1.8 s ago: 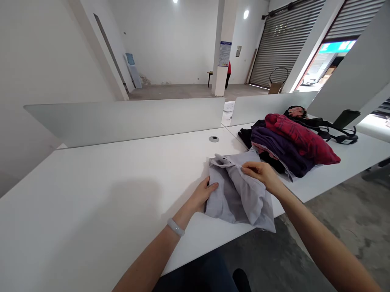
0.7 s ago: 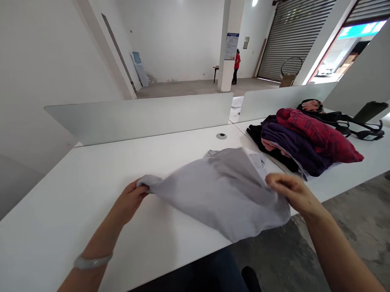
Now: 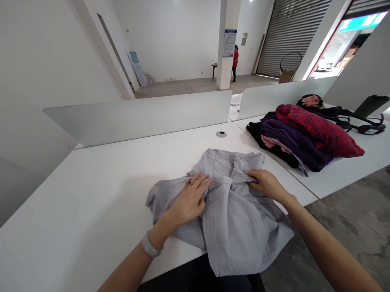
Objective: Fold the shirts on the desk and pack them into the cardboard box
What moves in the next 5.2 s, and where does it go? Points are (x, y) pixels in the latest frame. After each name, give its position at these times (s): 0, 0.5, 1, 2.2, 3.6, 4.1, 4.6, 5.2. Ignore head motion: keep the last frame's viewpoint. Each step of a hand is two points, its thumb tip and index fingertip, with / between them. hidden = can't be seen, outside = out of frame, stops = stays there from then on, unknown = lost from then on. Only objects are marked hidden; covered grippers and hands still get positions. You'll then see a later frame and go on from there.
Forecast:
light gray button-up shirt: (229, 207) (235, 203) (231, 207) (235, 205) hidden hidden hidden outside
left hand: (199, 199)/(213, 182) (203, 203)/(210, 202) (196, 206)/(214, 196) (228, 156)/(231, 135) unknown
right hand: (254, 181)/(246, 179) (298, 205)/(291, 194) (255, 188)/(254, 194) (277, 166)/(266, 165) unknown

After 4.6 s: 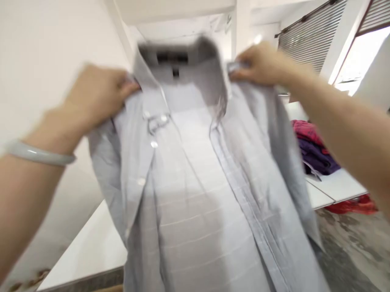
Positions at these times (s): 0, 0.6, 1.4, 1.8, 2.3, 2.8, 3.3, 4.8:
light gray button-up shirt: (201, 195) (204, 213) (203, 193) (202, 194) (204, 191) (205, 202) (201, 196) (207, 196)
left hand: (139, 91)/(133, 95) (169, 146)/(167, 152) (179, 144)/(177, 147) (180, 146)/(178, 149) (162, 169)/(159, 163) (142, 255)/(141, 252) (102, 219)/(99, 215) (162, 242)/(160, 230)
right hand: (225, 74)/(234, 76) (212, 138)/(220, 139) (209, 136)/(211, 136) (207, 139)/(210, 139) (235, 153)/(233, 150) (274, 205)/(276, 206) (285, 168)/(282, 163) (277, 181)/(275, 178)

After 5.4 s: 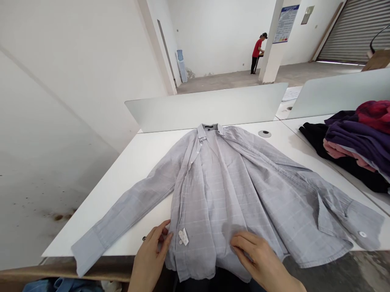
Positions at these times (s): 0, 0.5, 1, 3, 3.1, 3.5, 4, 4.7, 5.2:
left hand: (170, 233)/(170, 223) (138, 216)/(138, 208) (158, 227)/(154, 218) (167, 217)/(167, 211) (168, 216)/(166, 209) (170, 208)/(171, 211) (201, 233)/(207, 217) (182, 222)/(183, 207) (180, 223)/(182, 209)
right hand: (234, 246)/(229, 252) (237, 235)/(229, 233) (254, 241)/(251, 246) unknown

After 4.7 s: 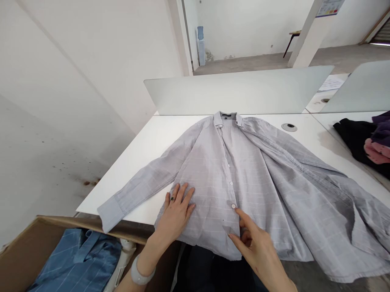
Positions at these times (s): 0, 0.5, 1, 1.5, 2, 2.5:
left hand: (192, 203)/(194, 190) (191, 204)/(193, 192) (203, 158)/(199, 149) stops
right hand: (230, 233)/(231, 213) (265, 220)/(261, 218) (225, 128)/(225, 131) (227, 117)/(226, 117) (222, 119)/(225, 119) (228, 122)/(229, 117)

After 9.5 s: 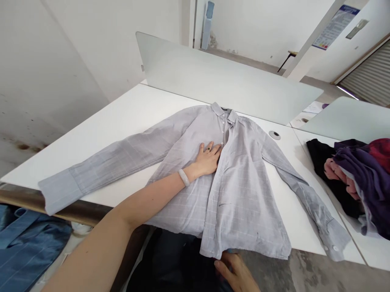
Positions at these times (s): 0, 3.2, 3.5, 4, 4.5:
left hand: (221, 160)/(225, 149) (225, 165)/(228, 155) (216, 243)/(217, 250) (220, 251)/(217, 246) (220, 245)/(213, 242)
right hand: (216, 260)/(218, 275) (276, 269)/(276, 268) (278, 257)/(268, 265) (293, 253)/(288, 263) (297, 258)/(300, 274)

